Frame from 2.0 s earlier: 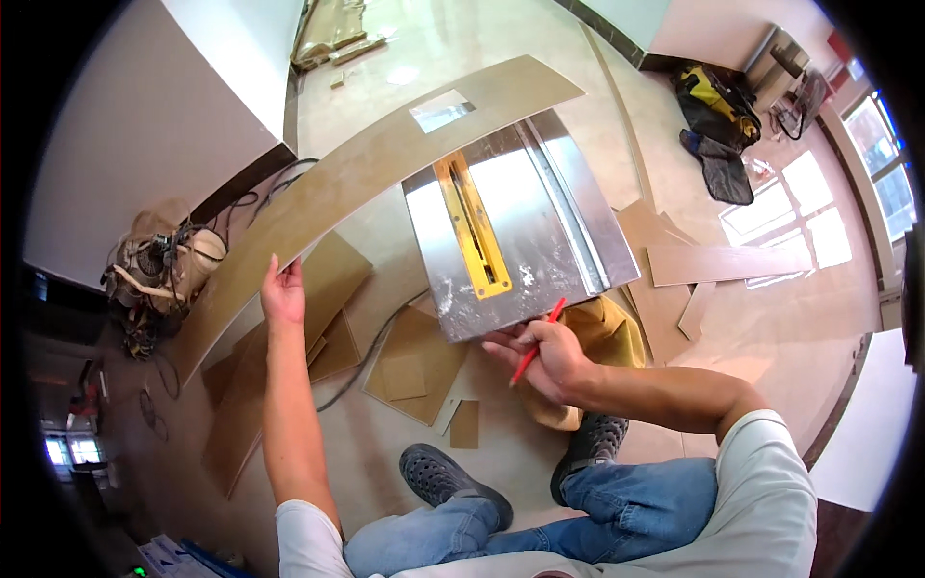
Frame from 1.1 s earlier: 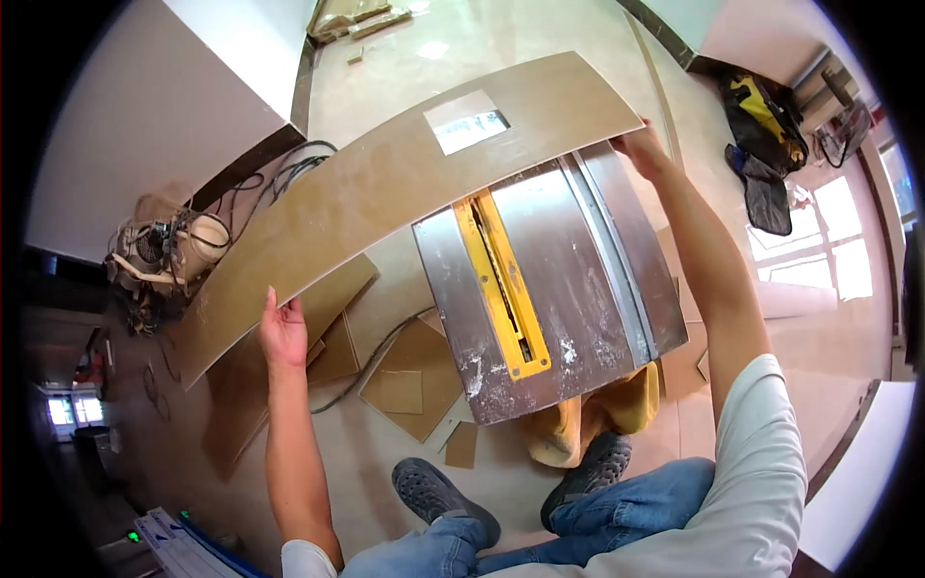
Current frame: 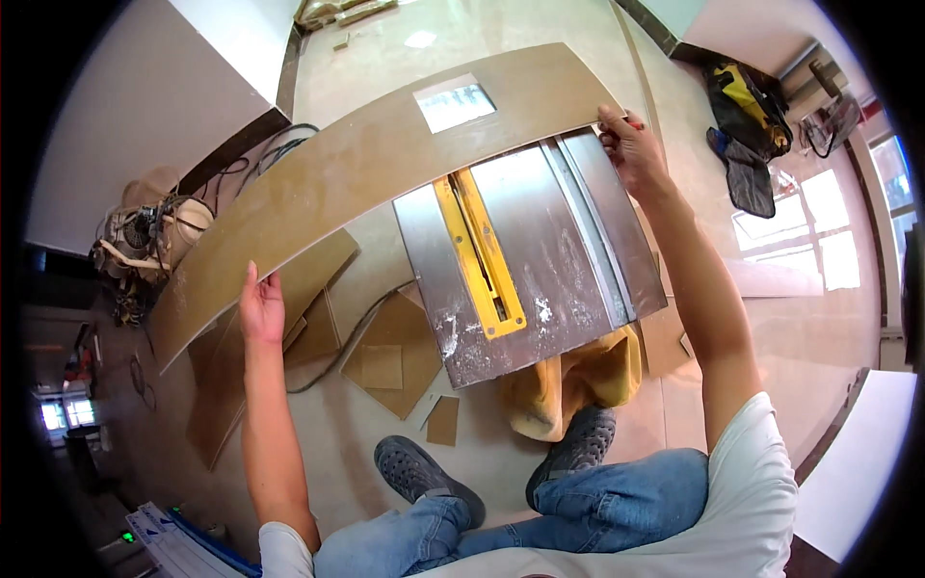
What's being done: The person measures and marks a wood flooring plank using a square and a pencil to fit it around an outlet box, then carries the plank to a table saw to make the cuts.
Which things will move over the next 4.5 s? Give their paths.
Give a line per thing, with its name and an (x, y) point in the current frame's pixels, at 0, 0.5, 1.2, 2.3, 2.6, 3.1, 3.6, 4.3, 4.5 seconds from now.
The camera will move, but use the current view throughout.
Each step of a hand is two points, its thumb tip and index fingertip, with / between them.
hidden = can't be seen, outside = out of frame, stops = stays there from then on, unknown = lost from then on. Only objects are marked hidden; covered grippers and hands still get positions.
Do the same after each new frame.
wood flooring plank with rectangular cutout: (332, 176) (330, 184) (335, 185) (338, 200) (336, 202) (296, 202) (288, 206) (292, 213) (292, 215)
red pencil: (633, 123) (636, 142) (640, 155) (648, 169) (652, 168) (618, 133) (592, 130) stops
left hand: (247, 266)/(249, 251) (244, 268)/(244, 251) (242, 270)/(244, 254) (246, 284)/(246, 267) (243, 284)/(242, 266) (211, 282)/(211, 267) (207, 286)/(207, 272) (214, 292)/(217, 280) (215, 292)/(218, 280)
right hand: (605, 108)/(610, 119) (604, 126)/(605, 134) (608, 135)/(611, 143) (616, 151)/(620, 163) (621, 148)/(623, 159) (588, 123)/(592, 141) (557, 127)/(581, 135) (562, 135)/(588, 142) (564, 134)/(589, 142)

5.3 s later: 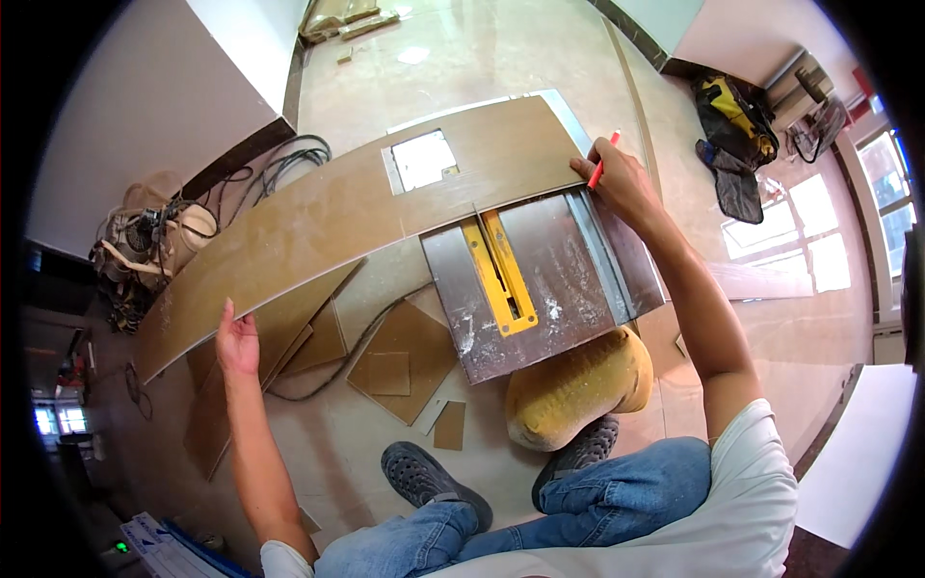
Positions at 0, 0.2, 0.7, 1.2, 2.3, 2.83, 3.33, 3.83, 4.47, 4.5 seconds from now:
wood flooring plank with rectangular cutout: (312, 227) (315, 229) (318, 234) (305, 193) (295, 557) (578, 564) (490, 546) (443, 476) (461, 478) (454, 478)
red pencil: (605, 161) (607, 165) (609, 168) (662, 154) (610, 282) (601, 281) (587, 480) (557, 477) (509, 432) (503, 434)
left hand: (225, 303)/(227, 293) (226, 306)/(228, 294) (228, 310)/(228, 299) (211, 291)/(215, 278) outside/(463, 563) outside/(589, 574) outside/(540, 545) outside outside/(417, 564) outside/(411, 564)

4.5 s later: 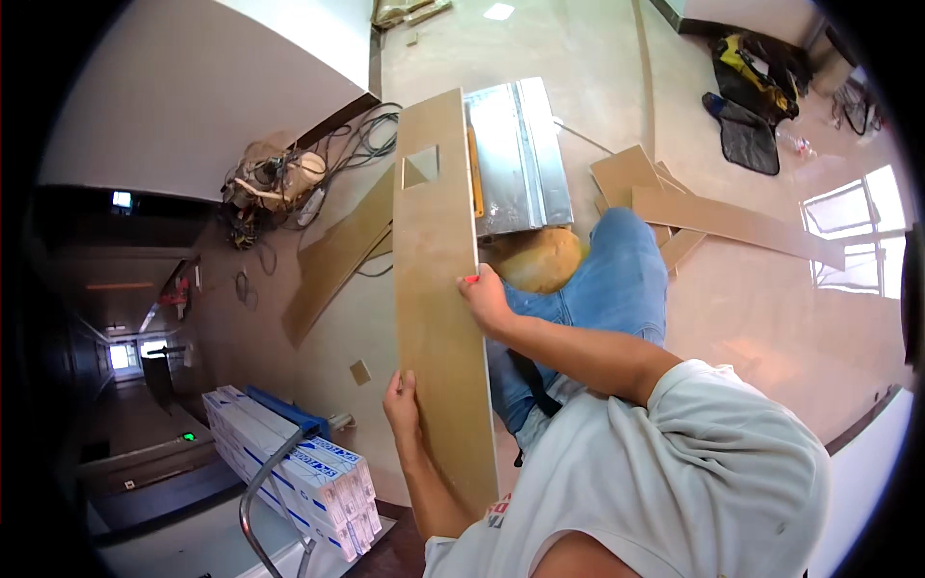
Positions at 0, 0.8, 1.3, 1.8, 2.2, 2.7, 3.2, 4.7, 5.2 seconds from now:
wood flooring plank with rectangular cutout: (438, 301) (434, 292) (442, 290) (445, 291) (445, 292) (443, 290) (439, 285) stops
red pencil: (471, 279) (462, 271) (470, 271) (474, 273) (473, 275) (472, 274) (467, 265) stops
left hand: (408, 372)/(404, 365) (401, 356)/(400, 349) (410, 354)/(410, 346) (415, 352)/(415, 346) (418, 352)/(417, 346) (415, 351)/(415, 345) (407, 347)/(400, 343) (415, 343)/(416, 337) (408, 340)/(405, 335)

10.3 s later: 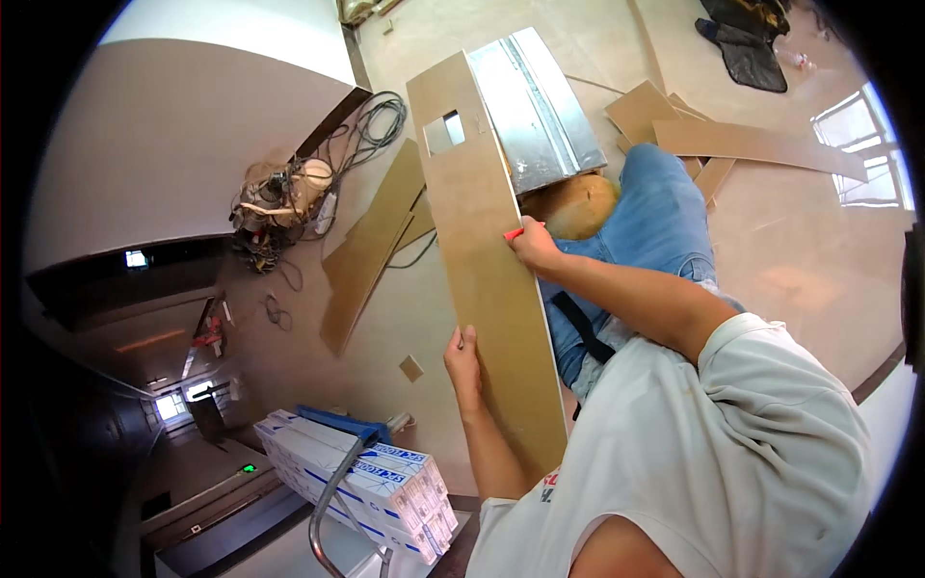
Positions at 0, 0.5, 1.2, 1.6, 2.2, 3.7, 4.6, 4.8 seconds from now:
wood flooring plank with rectangular cutout: (486, 260) (491, 263) (492, 272) (485, 266) (478, 264) (525, 268) (512, 253) (513, 250)
red pencil: (513, 234) (521, 239) (523, 248) (522, 245) (505, 105) (585, 173) (546, 197) (545, 192)
left hand: (471, 326)/(471, 321) (475, 331)/(474, 324) (477, 339)/(476, 334) (470, 345)/(468, 335) (479, 391)/(473, 380) (499, 383)/(500, 379) (494, 336)/(491, 329) (494, 333)/(492, 328)
right hand: (503, 233)/(508, 231) (514, 243)/(518, 237) (519, 253)/(521, 250) (510, 247)/(513, 248) (476, 101)/(469, 110) (582, 153)/(565, 167) (527, 199)/(527, 200) (526, 197)/(528, 197)

